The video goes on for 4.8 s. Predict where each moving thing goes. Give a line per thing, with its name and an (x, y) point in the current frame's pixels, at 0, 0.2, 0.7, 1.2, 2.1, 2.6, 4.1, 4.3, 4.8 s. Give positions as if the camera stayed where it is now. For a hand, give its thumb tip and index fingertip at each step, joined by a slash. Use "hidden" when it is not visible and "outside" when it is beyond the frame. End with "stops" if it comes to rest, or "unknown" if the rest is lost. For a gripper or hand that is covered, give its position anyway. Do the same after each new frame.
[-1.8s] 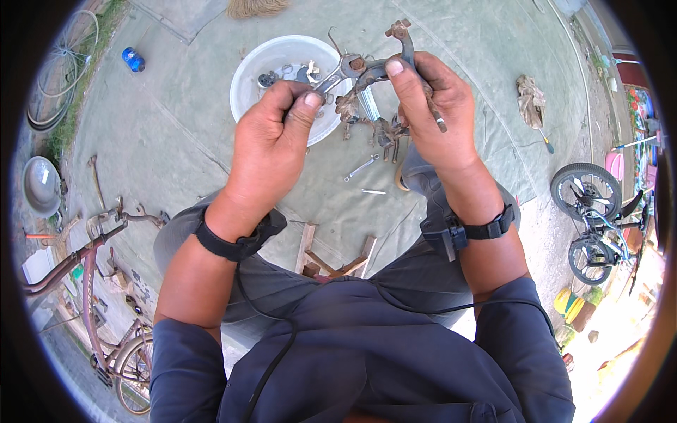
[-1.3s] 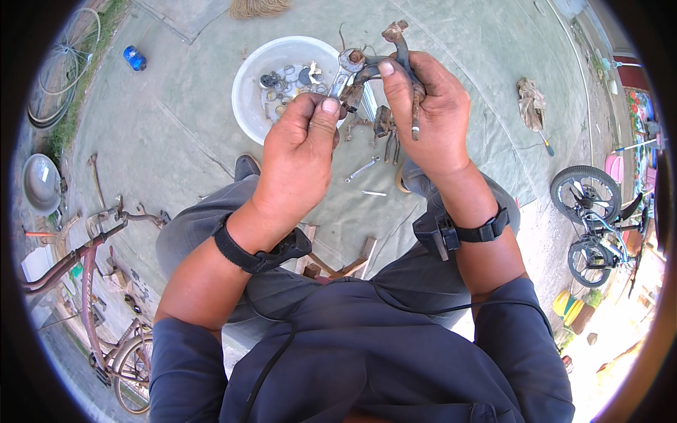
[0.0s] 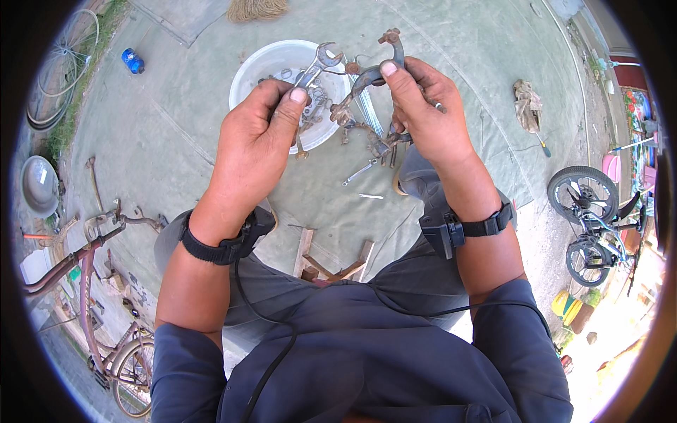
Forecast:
rusty bicycle brake caliper: (396, 63) (397, 64) (383, 69) (363, 78) (363, 74) (368, 74) (384, 69) stops
silver open-end wrench: (303, 84) (302, 84) (299, 82) (298, 81) (276, 70) (281, 72) (333, 105) stops
left hand: (299, 92)/(304, 105) (301, 92)/(305, 105) (327, 111)/(305, 98) (325, 114)/(302, 94) (307, 97)/(291, 83) (317, 101)/(298, 85) (358, 131)/(328, 105) (354, 125)/(329, 107) (348, 120)/(333, 106)
right hand: (384, 67)/(377, 82) (386, 64)/(373, 79) (374, 72)/(361, 79) (371, 82)/(355, 92) (387, 122)/(351, 64) (393, 120)/(352, 62) (371, 105)/(375, 50) stops

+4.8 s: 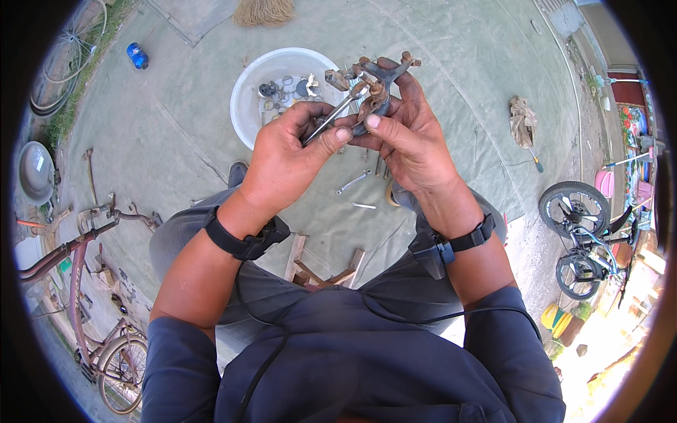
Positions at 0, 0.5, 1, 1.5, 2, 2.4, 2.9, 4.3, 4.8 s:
rusty bicycle brake caliper: (384, 82) (388, 81) (389, 78) (390, 80) (387, 82) (385, 85) (382, 86) (411, 69) (395, 70)
silver open-end wrench: (332, 116) (332, 116) (332, 114) (334, 115) (331, 113) (333, 107) (331, 105) (318, 105) (310, 104)
left hand: (347, 131)/(333, 116) (348, 131)/(332, 115) (344, 131)/(330, 104) (341, 128)/(331, 105) (343, 119)/(332, 108) (342, 114)/(333, 105) (339, 108)/(333, 104) (310, 97)/(312, 91) (326, 94)/(334, 105)
right hand: (373, 115)/(379, 65) (375, 114)/(382, 61) (379, 105)/(387, 60) (376, 107)/(388, 64) (374, 103)/(386, 71) (375, 98)/(386, 71) (370, 102)/(384, 75) (426, 82)/(403, 59) (427, 85)/(407, 79)

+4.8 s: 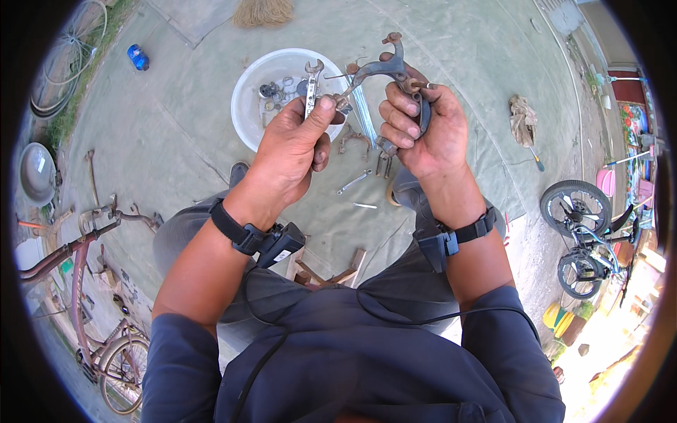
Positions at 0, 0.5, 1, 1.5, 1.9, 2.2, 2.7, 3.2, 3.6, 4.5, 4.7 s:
rusty bicycle brake caliper: (394, 70) (373, 87) (371, 92) (365, 85) (340, 103) (336, 102) (340, 98) (340, 94) (339, 96) stops
silver open-end wrench: (310, 104) (303, 104) (306, 102) (300, 86) (301, 87) (298, 86) (292, 85) (277, 83) (273, 84) (257, 77) (258, 80)
left hand: (326, 94)/(334, 105) (333, 106)/(335, 106) (328, 104)/(337, 111) (305, 87)/(331, 101) (305, 92)/(321, 112) (307, 98)/(325, 114) (299, 92)/(318, 103) (286, 87)/(315, 91) (277, 91)/(302, 88) (265, 77)/(286, 82) (266, 79)/(287, 84)
right hand: (425, 84)/(406, 78) (399, 78)/(378, 91) (402, 80)/(372, 91) (408, 74)/(372, 83) (386, 81)/(345, 96) (387, 82)/(342, 91) (388, 84)/(343, 88) (383, 93)/(337, 84) (371, 99)/(326, 83) (366, 109)/(317, 85) (371, 115)/(317, 84)

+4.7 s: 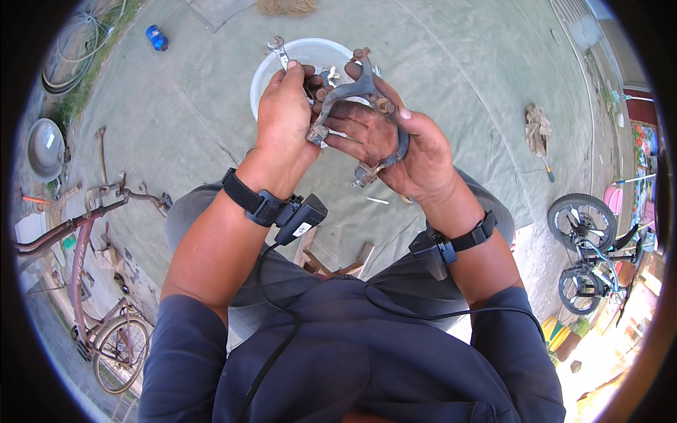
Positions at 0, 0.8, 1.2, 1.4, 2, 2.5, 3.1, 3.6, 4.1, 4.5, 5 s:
rusty bicycle brake caliper: (366, 89) (406, 78) (416, 74) (419, 72) (422, 72) (421, 71) (413, 74) (421, 73) (403, 78) (401, 93) (397, 102)
silver open-end wrench: (286, 63) (293, 70) (294, 69) (295, 68) (300, 71) (303, 72) (306, 72) (308, 72) (314, 69) (331, 68) (326, 78)
left hand: (295, 64)/(315, 71) (297, 66)/(315, 74) (299, 64)/(315, 74) (300, 65)/(317, 74) (304, 66)/(321, 76) (308, 65)/(324, 77) (311, 65)/(327, 77) (313, 65)/(329, 79) (324, 67)/(337, 67) (330, 73)/(335, 71) (333, 84)/(330, 72)
right hand: (402, 107)/(349, 73) (456, 73)/(378, 60) (471, 73)/(387, 66) (472, 71)/(390, 60) (472, 70)/(394, 68) (469, 70)/(394, 64) (462, 70)/(386, 59) (468, 69)/(397, 70) (440, 86)/(392, 61) (406, 115)/(398, 59) (417, 120)/(384, 76)

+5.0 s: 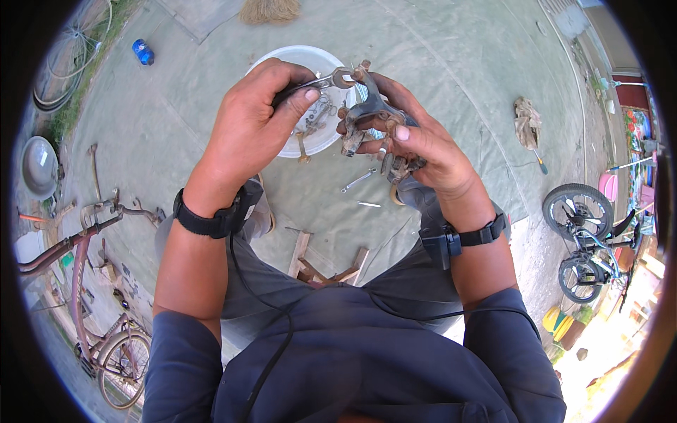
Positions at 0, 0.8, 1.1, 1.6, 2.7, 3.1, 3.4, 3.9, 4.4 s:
rusty bicycle brake caliper: (377, 107) (373, 110) (379, 114) (378, 114) (372, 120) (365, 122) (366, 123) (372, 114) (479, 111)
silver open-end wrench: (305, 88) (315, 95) (311, 96) (305, 93) (279, 62) (284, 64) (285, 65) (271, 57) (335, 187)
left hand: (312, 93)/(308, 81) (321, 100)/(320, 93) (319, 105)/(314, 92) (313, 100)/(307, 90) (265, 54)/(249, 22) (271, 57)/(248, 30) (276, 58)/(248, 31) (260, 52)/(234, 28) (348, 177)/(348, 167)
right hand: (396, 125)/(363, 81) (404, 119)/(354, 91) (407, 115)/(358, 98) (414, 110)/(357, 99) (409, 114)/(349, 105) (402, 115)/(337, 113) (398, 114)/(345, 108) (400, 113)/(349, 99) (507, 83)/(457, 60)

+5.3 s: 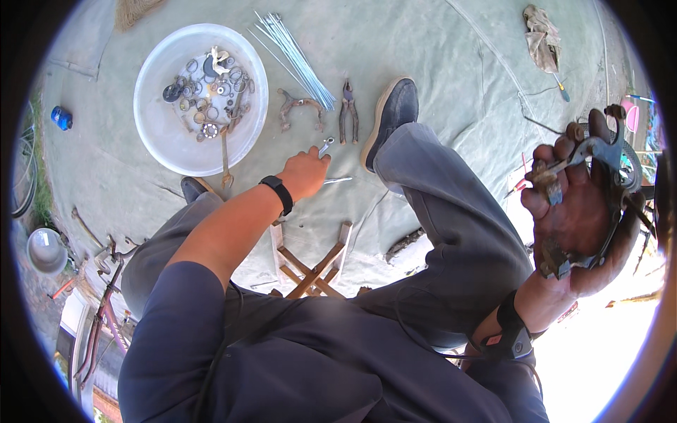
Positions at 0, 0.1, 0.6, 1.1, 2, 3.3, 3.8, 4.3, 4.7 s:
rusty bicycle brake caliper: (605, 159) (604, 155) (599, 161) (611, 195) (155, 343) (143, 298) (131, 307) (122, 298) (124, 305)
silver offset ring wrench: (319, 152) (324, 148) (332, 141) (317, 208) hidden hidden hidden hidden hidden
left hand: (313, 176)/(322, 162) (316, 170)/(324, 158) (318, 168)/(321, 163) (334, 150)/(331, 138) (124, 315)/(123, 303) (111, 293)/(139, 274) (184, 287)/(108, 255) (171, 269)/(132, 233) (130, 278)/(124, 244)
right hand: (642, 206)/(581, 115) (636, 201)/(578, 120) (632, 187)/(574, 134) unknown

